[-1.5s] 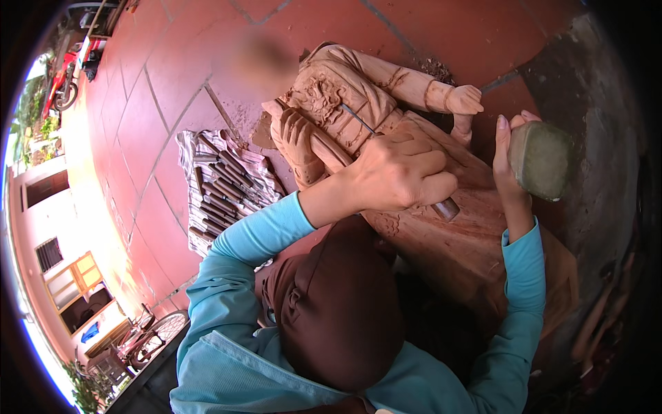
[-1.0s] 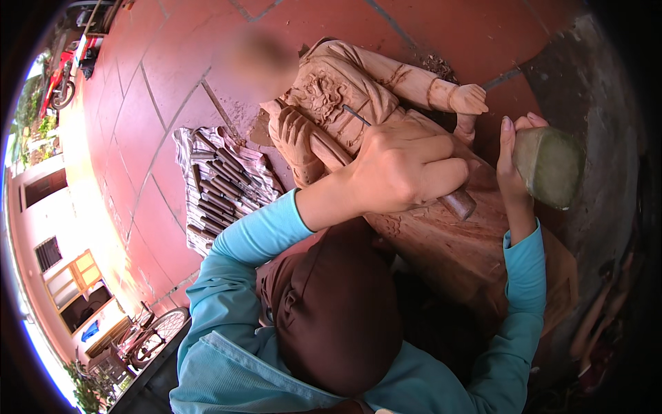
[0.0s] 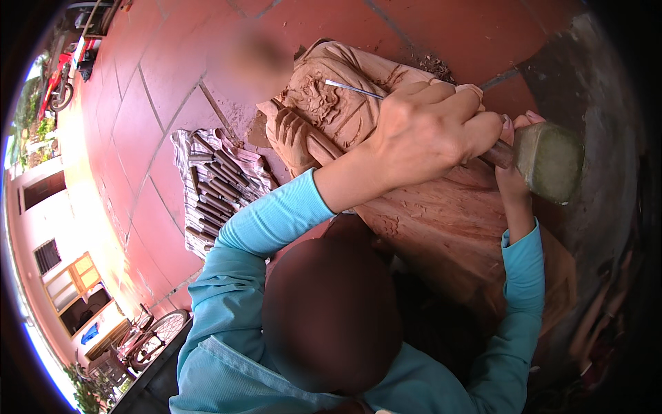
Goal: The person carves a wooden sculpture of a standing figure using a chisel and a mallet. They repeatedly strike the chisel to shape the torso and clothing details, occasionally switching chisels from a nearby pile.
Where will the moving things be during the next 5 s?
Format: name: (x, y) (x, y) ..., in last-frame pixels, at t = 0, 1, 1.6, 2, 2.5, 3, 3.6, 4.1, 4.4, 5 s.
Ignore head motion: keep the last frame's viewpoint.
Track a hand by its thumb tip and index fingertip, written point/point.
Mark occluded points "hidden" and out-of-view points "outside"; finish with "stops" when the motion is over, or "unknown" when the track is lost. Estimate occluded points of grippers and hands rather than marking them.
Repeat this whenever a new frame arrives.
green tapered mallet: (546, 160) (483, 221) (491, 231) (485, 233) (461, 268) (444, 293) (435, 280) (450, 260) (454, 253) (459, 264)
narrow wooden-handled chisel: (429, 124) (378, 177) (378, 202) (356, 208) (350, 207) (340, 209) (342, 207) (350, 202) (336, 205) (342, 207)
left hand: (476, 128)/(474, 122) (424, 181)/(394, 190) (407, 231)/(399, 223) (406, 232)/(364, 234) (396, 243)/(354, 239) (380, 247)/(341, 240) (376, 238)/(354, 235) (388, 226)/(376, 229) (378, 233)/(352, 232) (387, 237)/(357, 237)
right hand: (506, 119)/(508, 135) (495, 145)/(500, 164) (506, 140)/(522, 164) (503, 142)/(515, 170) (494, 192)/(481, 234) (479, 226)/(453, 281) (486, 209)/(440, 265) (494, 200)/(461, 255) (500, 186)/(472, 237) (493, 190)/(477, 246)

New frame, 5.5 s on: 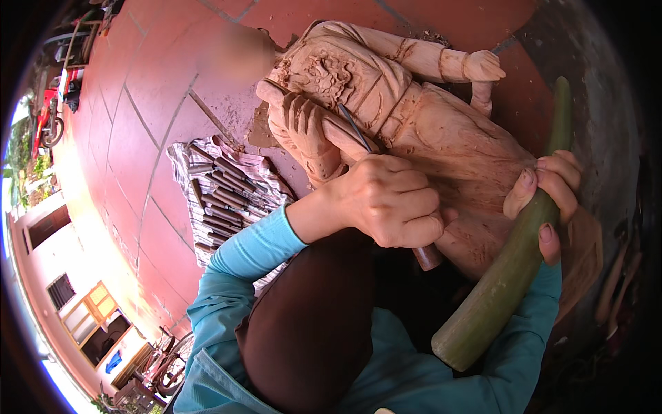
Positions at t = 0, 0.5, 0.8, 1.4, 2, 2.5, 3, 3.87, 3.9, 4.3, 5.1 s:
green tapered mallet: (519, 252) (515, 251) (513, 251) (509, 248) (500, 194) (490, 152) (487, 30) (463, 78) (468, 80) (502, 110) (491, 72)
narrow wooden-handled chisel: (387, 190) (383, 201) (380, 202) (383, 192) (251, 110) (281, 86) (304, 91) hidden hidden hidden hidden
left hand: (446, 202)/(417, 214) (441, 222)/(404, 229) (437, 226)/(398, 229) (437, 211)/(408, 216) (178, 92)/(233, 30) (326, 47)/outside (289, 31)/(310, 33) (253, 103)/(266, 92) (254, 101)/(266, 90) (263, 91)/(274, 79) (251, 60)/(274, 46)
right hand: (533, 165)/(536, 231) (525, 165)/(533, 224) (524, 163)/(533, 222) (520, 160)/(527, 223) (510, 124)/(536, 109) (508, 117)/(542, 89) unknown

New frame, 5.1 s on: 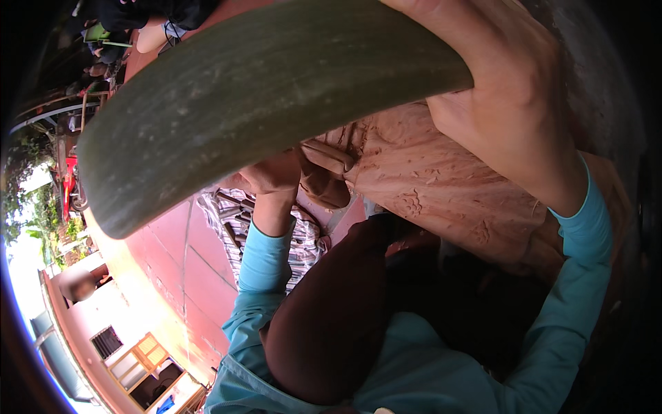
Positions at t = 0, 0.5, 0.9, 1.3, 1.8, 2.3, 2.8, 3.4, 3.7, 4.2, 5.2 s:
green tapered mallet: (316, 78) (309, 43) (292, 42) (303, 67) (274, 69) (300, 66) (354, 58) (452, 72) (452, 94) (464, 74) (467, 70)
narrow wooden-handled chisel: hidden hidden (227, 117) (231, 155) (227, 155) (224, 155) (220, 155) (170, 242) (253, 264) hidden hidden
left hand: (221, 122)/(237, 107) (214, 88)/(223, 65) (236, 83)/(252, 95) (195, 148)/(230, 119) (234, 107)/(251, 102) (279, 103)/(276, 93) (219, 144)/(226, 128) (151, 230)/(163, 231) (262, 260)/(251, 258) (277, 253)/(276, 252) (288, 266)/(291, 268)
right hand: (361, 62)/outside (377, 25)/outside (382, 14)/outside (383, 34)/outside (372, 37)/outside (391, 21)/outside (418, 40)/outside (478, 86)/(455, 47) (470, 91)/(449, 69) (472, 82)/(465, 59) (475, 81)/(472, 56)

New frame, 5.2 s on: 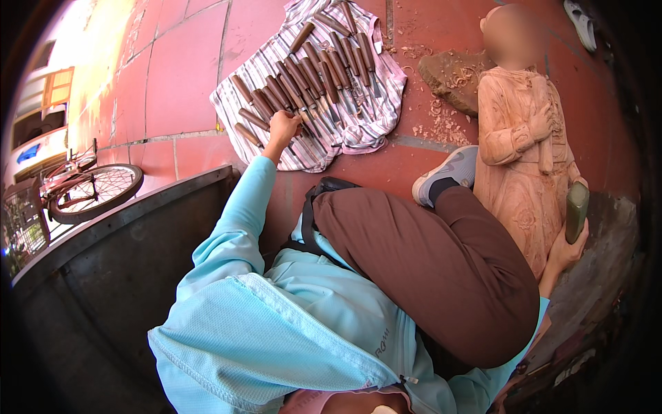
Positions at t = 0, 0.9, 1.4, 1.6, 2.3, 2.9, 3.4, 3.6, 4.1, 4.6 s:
green tapered mallet: (576, 212) (574, 215) (574, 223) (605, 250) (634, 274) hidden hidden hidden hidden hidden
dark wooden-handled flat chisel: (284, 124) (277, 130) (433, 38) (623, 165) (602, 173) (602, 154) (603, 170) (603, 166) (605, 153) (602, 154)
left hand: (297, 116)/(293, 120) (291, 125)/(290, 129) (465, 69)/(448, 23) (615, 176)/(624, 143) (617, 206)/(622, 177) (618, 181)/(620, 153) (620, 198)/(629, 169) (621, 195)/(628, 166) (623, 178)/(628, 151) (620, 179)/(624, 152)
right hand: (572, 219)/(585, 215) (570, 223)/(583, 218) (573, 229)/(591, 223) (594, 239)/(608, 242) (610, 258)/(618, 265) unknown

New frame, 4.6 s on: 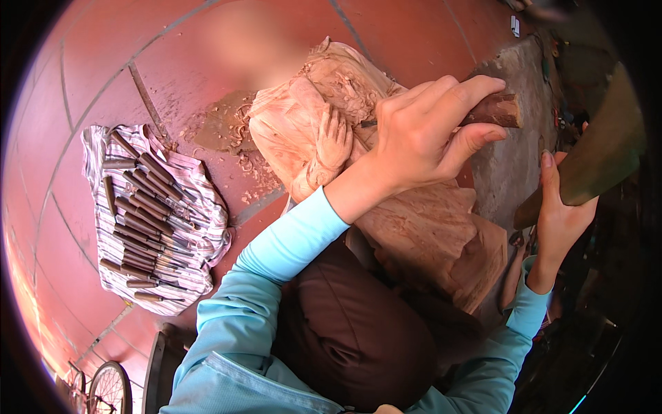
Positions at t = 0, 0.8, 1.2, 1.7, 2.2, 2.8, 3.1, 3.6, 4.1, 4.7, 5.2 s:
green tapered mallet: (595, 160) (511, 190) (450, 147) (482, 143) (480, 134) (469, 136) (459, 140) (457, 154) (459, 161) (453, 163) (452, 197)
dark wooden-handled flat chisel: (450, 114) (362, 230) (167, 251) (147, 257) hidden hidden hidden hidden hidden hidden hidden
slim wooden-handled gouge: hidden hidden hidden hidden (167, 225) (140, 221) (163, 132) (383, 210) (372, 216) (368, 215) (381, 202)
left hand: (499, 129)/(490, 81) (383, 234)/(416, 202) (185, 238)/(171, 229) (153, 244)/(145, 242) (188, 226)/(183, 233) (168, 214)/(164, 212) (184, 116)/(168, 100) (415, 263)/(410, 247) (403, 276)/(387, 255) (384, 267)/(384, 251) (393, 238)/(401, 226)
right hand: (546, 155)/(567, 143) (501, 186)/(525, 168) (463, 154)/(475, 135) (458, 144)/(473, 138) (459, 142)/(472, 135) (455, 144)/(471, 133) (454, 148)/(470, 136) (455, 159)/(469, 143) (455, 161)/(468, 145) (453, 161)/(466, 145) (450, 167)/(473, 155)

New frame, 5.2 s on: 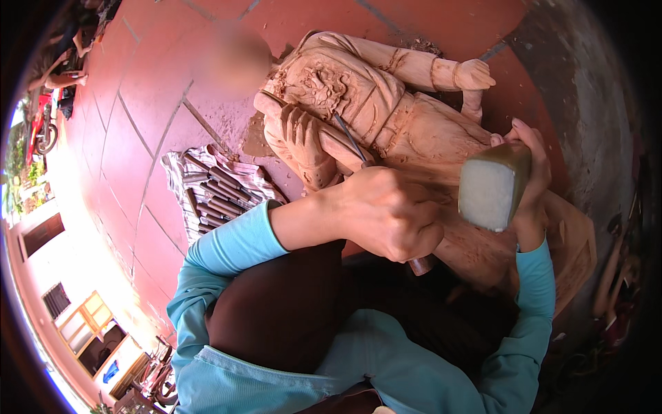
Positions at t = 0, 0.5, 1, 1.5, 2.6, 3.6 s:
green tapered mallet: (496, 183) (496, 230) (505, 227) (519, 228) (522, 233) (532, 230)
slim wooden-handled gouge: (383, 197) (383, 208) (380, 206) (388, 201) (401, 195) (414, 178)
left hand: (404, 238)/(406, 226) (405, 257)/(413, 238) (404, 259)/(404, 237) (416, 239)/(423, 223) (440, 220)/(450, 204) (464, 210)/(459, 192)
right hand: (495, 141)/(514, 120) (493, 150)/(518, 150) (495, 146)/(520, 141) (512, 149)/(539, 145) (513, 153)/(544, 146) (517, 152)/(549, 144)

